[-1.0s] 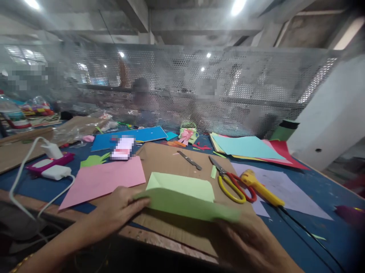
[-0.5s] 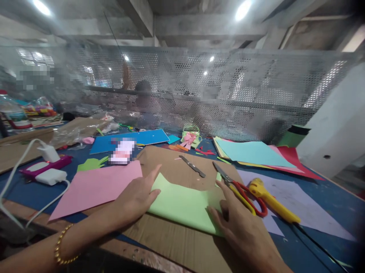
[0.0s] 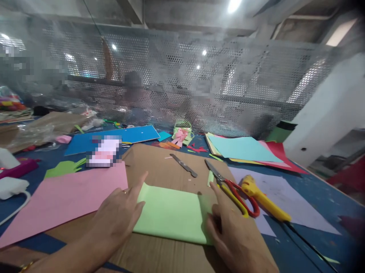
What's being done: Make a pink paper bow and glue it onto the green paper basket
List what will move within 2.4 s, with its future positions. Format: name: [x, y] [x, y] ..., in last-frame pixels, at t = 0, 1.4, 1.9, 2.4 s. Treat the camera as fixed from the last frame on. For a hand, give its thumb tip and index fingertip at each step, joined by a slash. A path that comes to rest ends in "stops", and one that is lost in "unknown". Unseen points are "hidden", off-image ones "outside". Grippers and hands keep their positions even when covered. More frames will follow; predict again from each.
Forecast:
left hand: [139, 197]/[145, 173] [138, 197]/[141, 182] [139, 196]/[141, 200] [158, 213]/[147, 197]

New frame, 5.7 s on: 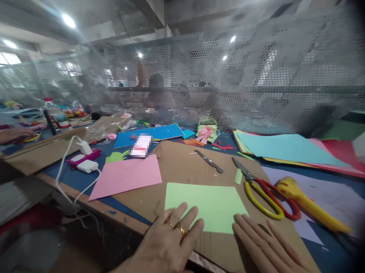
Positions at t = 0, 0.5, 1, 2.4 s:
light green paper sheet: [204, 206] [201, 207] [197, 207] [205, 204]

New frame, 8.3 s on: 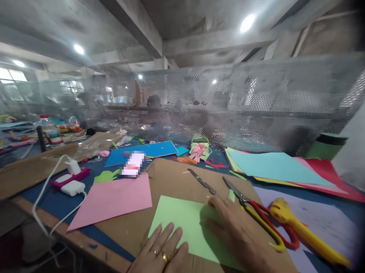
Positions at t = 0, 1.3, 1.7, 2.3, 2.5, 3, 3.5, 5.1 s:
light green paper sheet: [189, 226] [182, 249] [193, 246] [196, 229] [195, 224] stops
left hand: [171, 255]/[185, 248] [137, 245]/[126, 200] [143, 268]/[167, 260] [167, 224]/[162, 236] [166, 223]/[164, 231] [165, 223]/[163, 231] [164, 222]/[165, 217] outside/[181, 237]
right hand: [203, 214]/[207, 208] outside outside [221, 239]/[228, 255] [218, 241]/[228, 253] [221, 241]/[226, 244] stops

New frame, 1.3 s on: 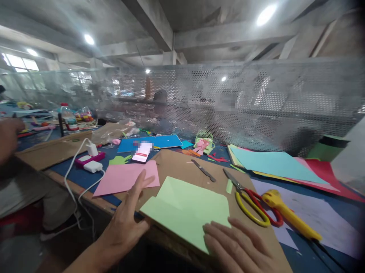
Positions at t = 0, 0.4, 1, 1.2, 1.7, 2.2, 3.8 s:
light green paper sheet: [187, 210] [195, 211] [198, 202] stops
left hand: [151, 207]/[144, 173] [155, 223]/[174, 218] [173, 196]/[169, 205] [172, 196]/[170, 202] [171, 197]/[169, 202] [170, 197]/[171, 193] [196, 236]/[184, 208]
right hand: [225, 269]/[204, 241] [220, 266]/[206, 248] [218, 211]/[223, 223] [215, 213]/[222, 223] [217, 214]/[221, 217] stops

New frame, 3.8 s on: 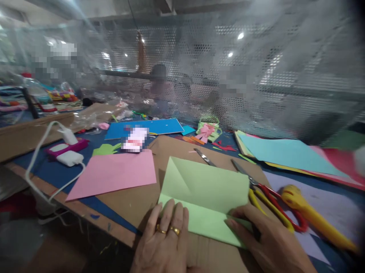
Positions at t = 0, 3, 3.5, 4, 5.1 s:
left hand: [203, 252]/[186, 211] [186, 246]/[192, 215] [188, 252]/[204, 230] outside/[202, 226] [191, 244]/[203, 225]

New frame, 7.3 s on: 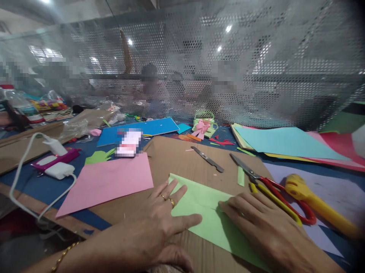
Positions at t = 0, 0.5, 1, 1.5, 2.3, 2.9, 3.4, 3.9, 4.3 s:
light green paper sheet: [205, 212] [210, 215] [207, 214] [207, 213] [210, 214] [207, 211] [207, 212] [213, 217] [207, 214]
left hand: outside/[202, 219] outside/[201, 211] [195, 263]/[196, 202] [203, 263]/[198, 201] [203, 260]/[203, 207] [210, 260]/[211, 211] [211, 265]/[207, 206] [210, 267]/[204, 206] [213, 271]/[206, 204]
right hand: [230, 225]/[227, 221] [233, 226]/[232, 233] [231, 223]/[233, 234] [232, 227]/[232, 237] [234, 233]/[233, 237] [196, 235]/[195, 199] [201, 239]/[207, 200] [266, 248]/[253, 220] [207, 245]/[210, 201]

